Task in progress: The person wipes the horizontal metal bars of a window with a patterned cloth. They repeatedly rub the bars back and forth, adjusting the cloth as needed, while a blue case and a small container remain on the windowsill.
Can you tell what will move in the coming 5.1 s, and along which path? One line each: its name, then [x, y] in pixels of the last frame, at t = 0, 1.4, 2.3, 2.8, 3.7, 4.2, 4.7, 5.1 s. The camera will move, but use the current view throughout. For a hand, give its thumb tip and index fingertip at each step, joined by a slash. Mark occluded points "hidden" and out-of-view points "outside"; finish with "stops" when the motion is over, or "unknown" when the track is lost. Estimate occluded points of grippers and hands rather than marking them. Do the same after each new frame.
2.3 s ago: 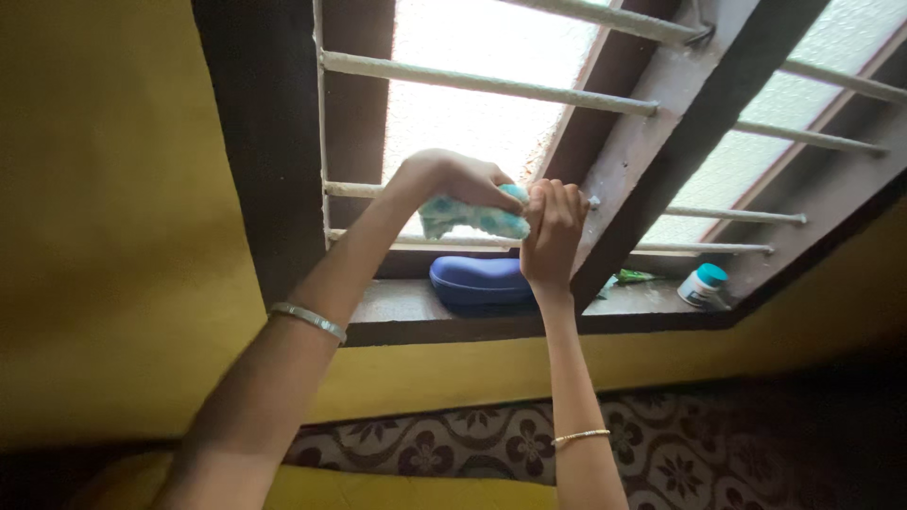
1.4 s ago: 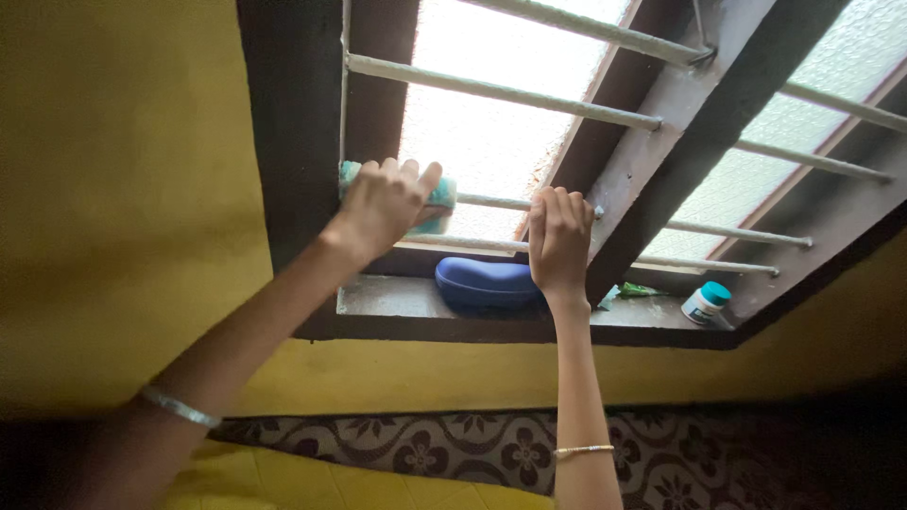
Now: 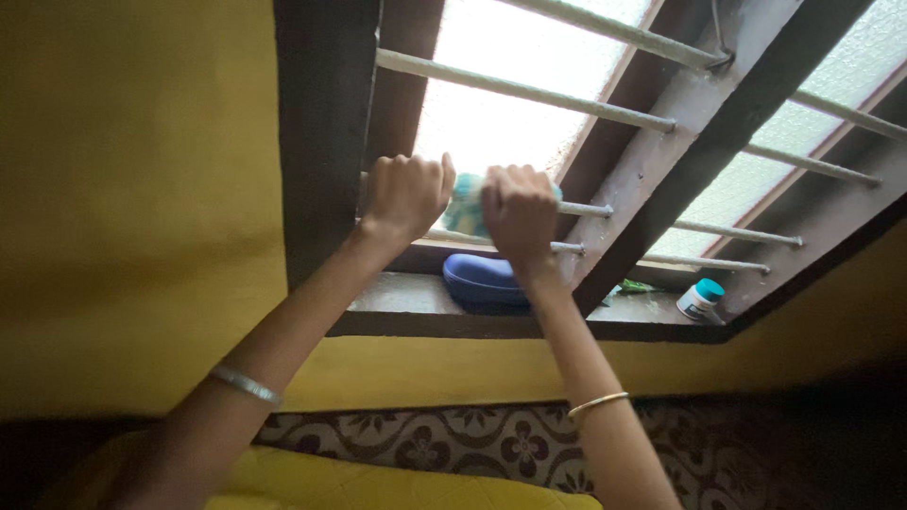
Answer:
teal and white patterned cloth: [497, 204] [541, 209] [502, 208] [555, 207] [559, 213] [494, 201] [501, 205] [562, 209]
right hand: [494, 171]/[496, 195] [517, 186]/[519, 198] [461, 168]/[475, 189] [561, 194]/[554, 203] [552, 187]/[559, 214] [469, 163]/[472, 189] [474, 174]/[482, 183] [575, 189]/[566, 208]

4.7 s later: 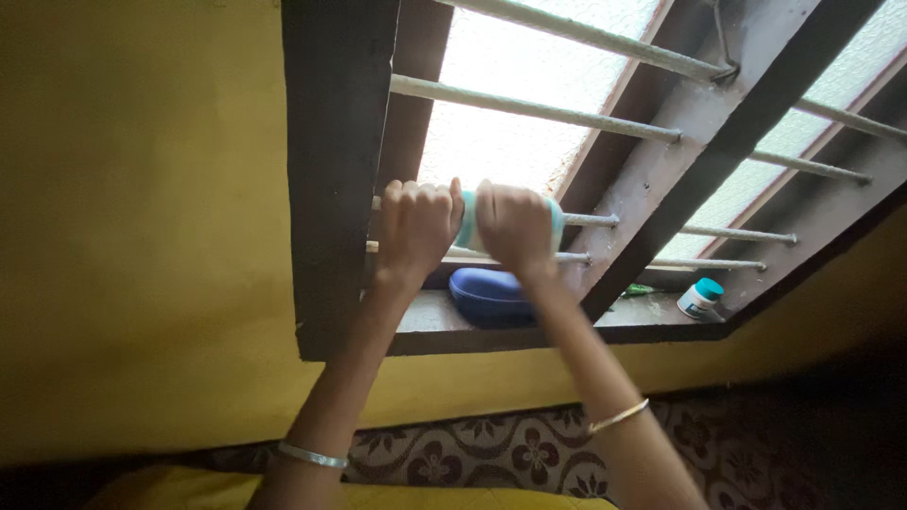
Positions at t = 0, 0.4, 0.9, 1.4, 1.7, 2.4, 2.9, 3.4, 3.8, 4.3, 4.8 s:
teal and white patterned cloth: [509, 221] [571, 223] [570, 222] [572, 229] [573, 233] [512, 223] [514, 221] [530, 229] [502, 221] [509, 226] [510, 232]
left hand: [461, 182]/[438, 221] [461, 184]/[441, 221] [460, 192]/[438, 227] [465, 186]/[444, 212] [463, 191]/[443, 224] [460, 185]/[438, 222] [462, 186]/[441, 209] [519, 230]/[507, 173] [536, 246]/[542, 174] [552, 246]/[530, 213] [561, 238]/[525, 234]
right hand: [480, 192]/[488, 201] [584, 203]/[574, 222] [580, 204]/[569, 221] [569, 201]/[572, 237] [562, 201]/[577, 238] [495, 189]/[491, 221] [504, 187]/[496, 218] [534, 190]/[530, 206] [551, 190]/[552, 213] [575, 204]/[565, 225] [576, 207]/[573, 231]

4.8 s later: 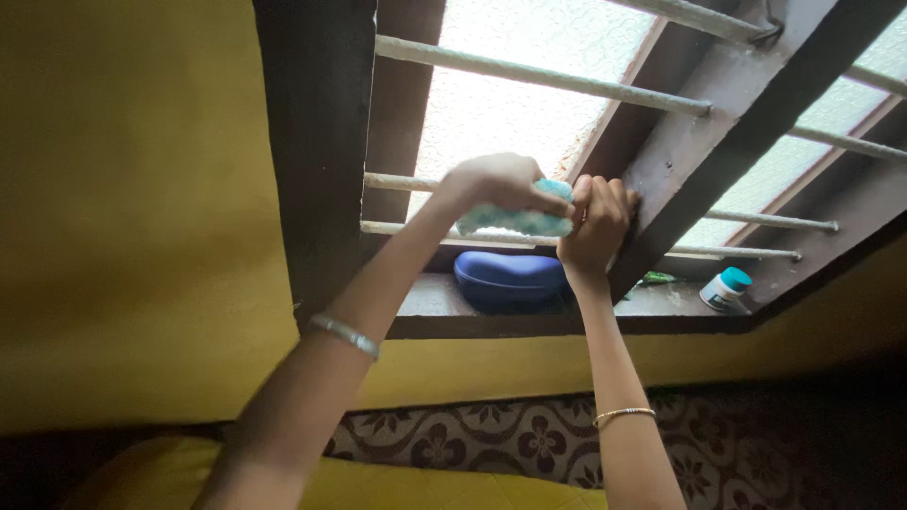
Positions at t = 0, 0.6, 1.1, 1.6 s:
teal and white patterned cloth: [516, 210] [421, 183] [430, 190] [474, 188]
left hand: [569, 217]/[532, 213] [457, 200]/[439, 175] [478, 210]/[434, 191] [518, 218]/[473, 189]

